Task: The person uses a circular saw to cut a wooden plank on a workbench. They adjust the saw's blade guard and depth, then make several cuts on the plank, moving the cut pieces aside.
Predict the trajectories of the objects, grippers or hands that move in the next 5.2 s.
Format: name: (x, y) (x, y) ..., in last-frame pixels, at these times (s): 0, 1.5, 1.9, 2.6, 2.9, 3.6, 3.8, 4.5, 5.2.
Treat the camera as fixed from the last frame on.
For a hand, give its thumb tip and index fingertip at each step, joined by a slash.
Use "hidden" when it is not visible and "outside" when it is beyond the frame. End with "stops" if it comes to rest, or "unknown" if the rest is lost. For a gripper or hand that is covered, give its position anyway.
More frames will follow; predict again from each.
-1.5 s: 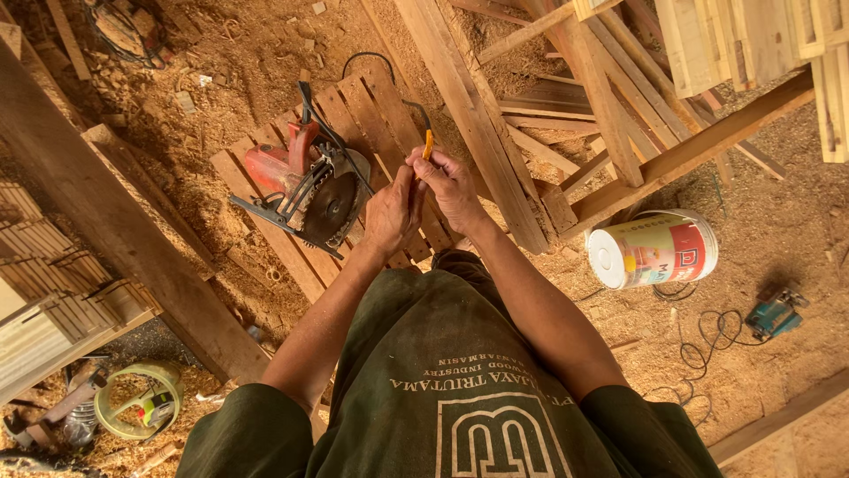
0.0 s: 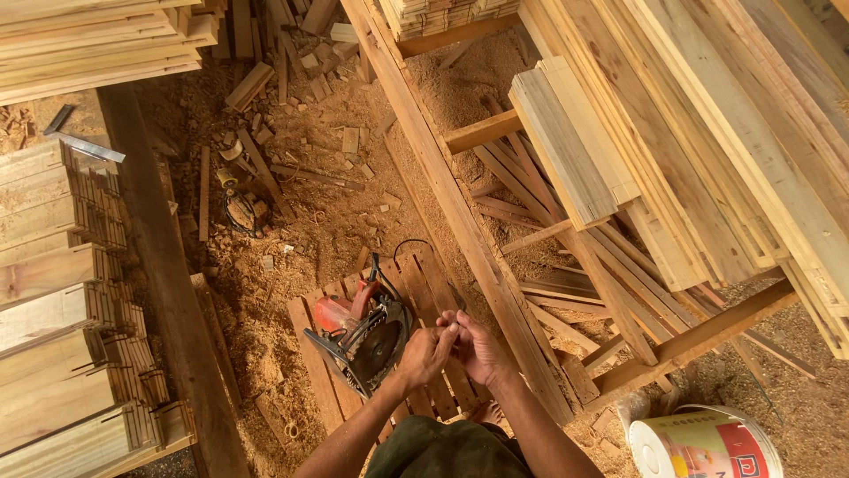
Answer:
red circular saw: (361, 332) (363, 328) (357, 334) (373, 371) (402, 373) (456, 375) (459, 368) (462, 383) (503, 423)
black saw cord with yellow tape: (446, 325) (547, 312) (547, 312) (547, 312) (547, 312) (547, 312) (547, 312) (547, 312) (467, 352)
left hand: (455, 327)/(451, 353) (379, 256)/(374, 273) (383, 282)/(372, 296) (391, 336)/(403, 340) (410, 353)/(418, 344) (475, 381)/(474, 357) (475, 381)/(468, 353) (471, 430)/(453, 387) (459, 328)/(464, 331)
right hand: (460, 315)/(449, 318) outside (516, 459)/(506, 455) (459, 388)/(434, 394) (450, 380)/(426, 386) (469, 382)/(450, 379) (467, 377)/(456, 370) (445, 399)/(439, 402) (468, 438)/(483, 432)

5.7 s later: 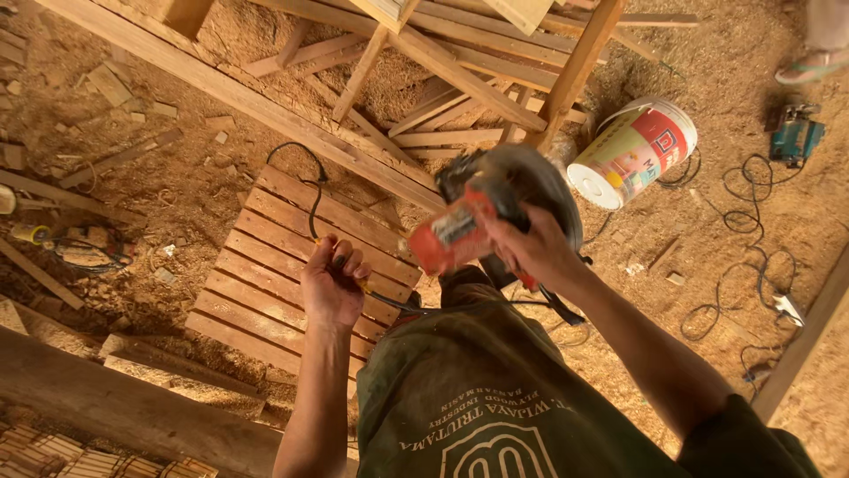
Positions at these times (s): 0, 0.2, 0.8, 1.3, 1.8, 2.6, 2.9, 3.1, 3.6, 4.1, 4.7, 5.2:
red circular saw: (497, 219) (493, 160) (453, 111) (453, 119) (454, 119) (432, 127) stops
black saw cord with yellow tape: (348, 272) (324, 266) (321, 243) (321, 245) (351, 216) (386, 182) stops
slatted wooden stool: (299, 272) (299, 272) (299, 272) (299, 272) (299, 272) (304, 284) (312, 278) (300, 273) (356, 342) (421, 402) (521, 453) outside
left hand: (322, 242)/(330, 243) (300, 241)/(312, 244) (285, 241)/(302, 240) (287, 242)/(308, 238) (325, 299)/(346, 297) (299, 346)/(303, 354) (291, 323)/(306, 322) (292, 326)/(308, 326) (374, 421)/(393, 399) (471, 441)/(482, 420) (583, 435)/(587, 407) (712, 433)/(682, 406)
right hand: (491, 226)/(492, 242) (487, 155)/(482, 172) (423, 94)/(426, 102) (423, 91)/(422, 94) (429, 92)/(436, 103) (362, 211)/(373, 195) (349, 189)/(372, 181) (351, 180)/(370, 184) (362, 212)/(369, 199) (360, 275)/(358, 257) (418, 360)/(414, 340) (557, 452)/(546, 426)

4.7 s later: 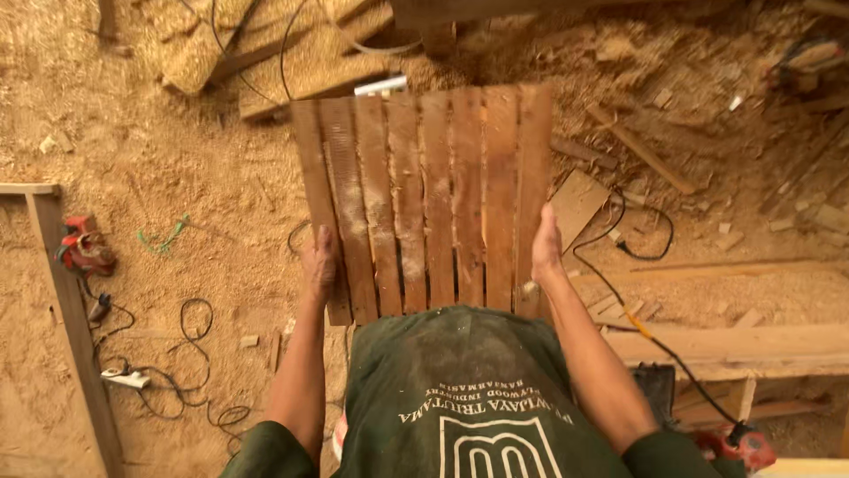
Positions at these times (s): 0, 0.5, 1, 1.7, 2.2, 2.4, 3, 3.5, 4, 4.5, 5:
black saw cord with yellow tape: (638, 325) (638, 325) (638, 325) (601, 297) (647, 249) (681, 224) (781, 299) (812, 290) (845, 324) outside (790, 331)
slatted wooden stool: (424, 206) (266, 225) (240, 277) hidden hidden hidden (423, 374) stops
left hand: (320, 231)/(329, 255) (205, 325)/(226, 309) (284, 326)/(292, 342) (461, 207)/(448, 213) (616, 189)/(640, 180) (642, 196)/(651, 193) (763, 140)/(738, 128) outside outside outside outside/(841, 224)
right hand: (546, 208)/(536, 208) (331, 195)/(343, 201) (392, 231)/(387, 218) (577, 290)/(575, 292) (623, 215)/(611, 224) (669, 206)/(650, 220) outside/(840, 307) (838, 306)/(819, 297) (804, 304)/(796, 325) outside (795, 341)/(800, 319)

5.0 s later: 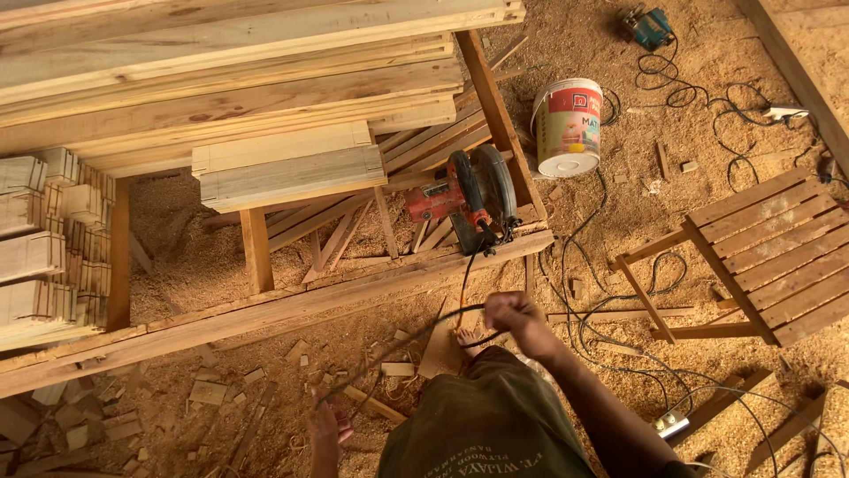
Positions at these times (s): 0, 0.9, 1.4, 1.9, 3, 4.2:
black saw cord with yellow tape: (451, 313) (537, 303) (531, 301) (711, 289) (558, 310) (692, 392)
white power strip: (670, 426) (670, 426) (670, 426) (670, 426) (649, 417) (713, 410)
left hand: (315, 391)/(339, 400) (201, 364)/(218, 359) unknown
right hand: (492, 313)/(495, 332) (575, 370)/(575, 387) (622, 404)/(615, 411) (685, 414)/(674, 417) (620, 416)/(622, 428) (718, 419)/(685, 418)

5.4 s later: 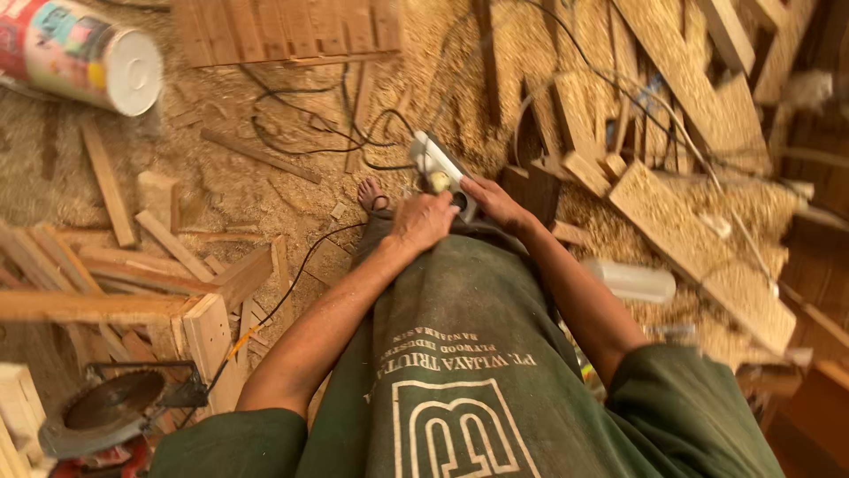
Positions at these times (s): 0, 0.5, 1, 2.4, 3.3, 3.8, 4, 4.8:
red circular saw: (113, 422) (113, 422) (113, 422) (113, 422) (151, 433) outside outside outside
black saw cord with yellow tape: (244, 340) (204, 372) (197, 378) outside stops
white power strip: (442, 170) (487, 181) (489, 170) (392, 122) (359, 165) stops
short pale grey wooden plank: outside outside outside outside outside outside outside (170, 380)
left hand: (457, 211)/(443, 208) (492, 210)/(479, 206) (491, 208)/(471, 208) (211, 457)/(219, 447) outside/(92, 475) outside outside outside
right hand: (467, 180)/(460, 177) (480, 167)/(474, 186) (485, 160)/(476, 170) (387, 169)/(395, 163) (79, 337)/(53, 314) (127, 457)/(58, 462) (145, 440)/(87, 450) (160, 287)/(115, 299)

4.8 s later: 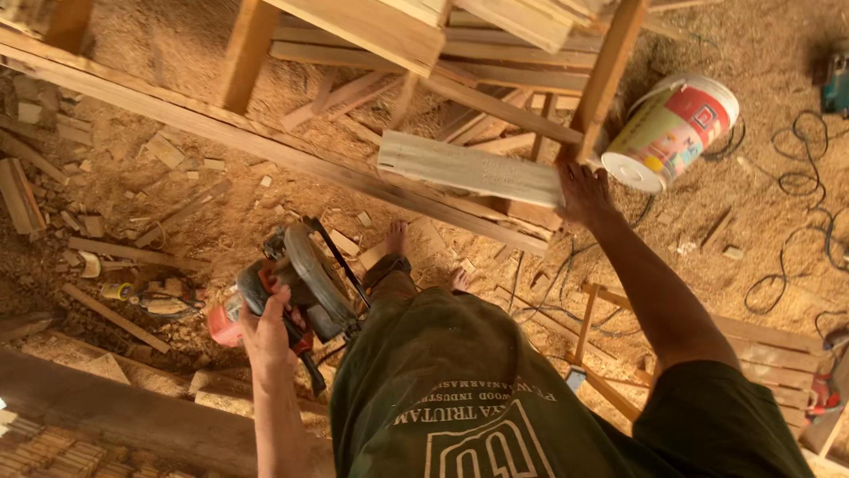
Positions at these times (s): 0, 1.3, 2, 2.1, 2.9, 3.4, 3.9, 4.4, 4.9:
red circular saw: (289, 295) (295, 257) (359, 229) (360, 227) (359, 220) (359, 216) (360, 213) (358, 210) (359, 205)
short pale grey wooden plank: (471, 170) (494, 184) (502, 189) stops
left hand: (285, 290)/(277, 281) (289, 269)/(294, 267) (330, 226)/(356, 234) (329, 222)/(355, 225) (338, 209)/(356, 205) (338, 206)/(353, 201) (339, 199)/(357, 206) (336, 198)/(353, 199) (339, 191)/(353, 186)
right hand: (556, 211)/(560, 164) (417, 197)/(429, 158) (415, 209)/(424, 162) stops

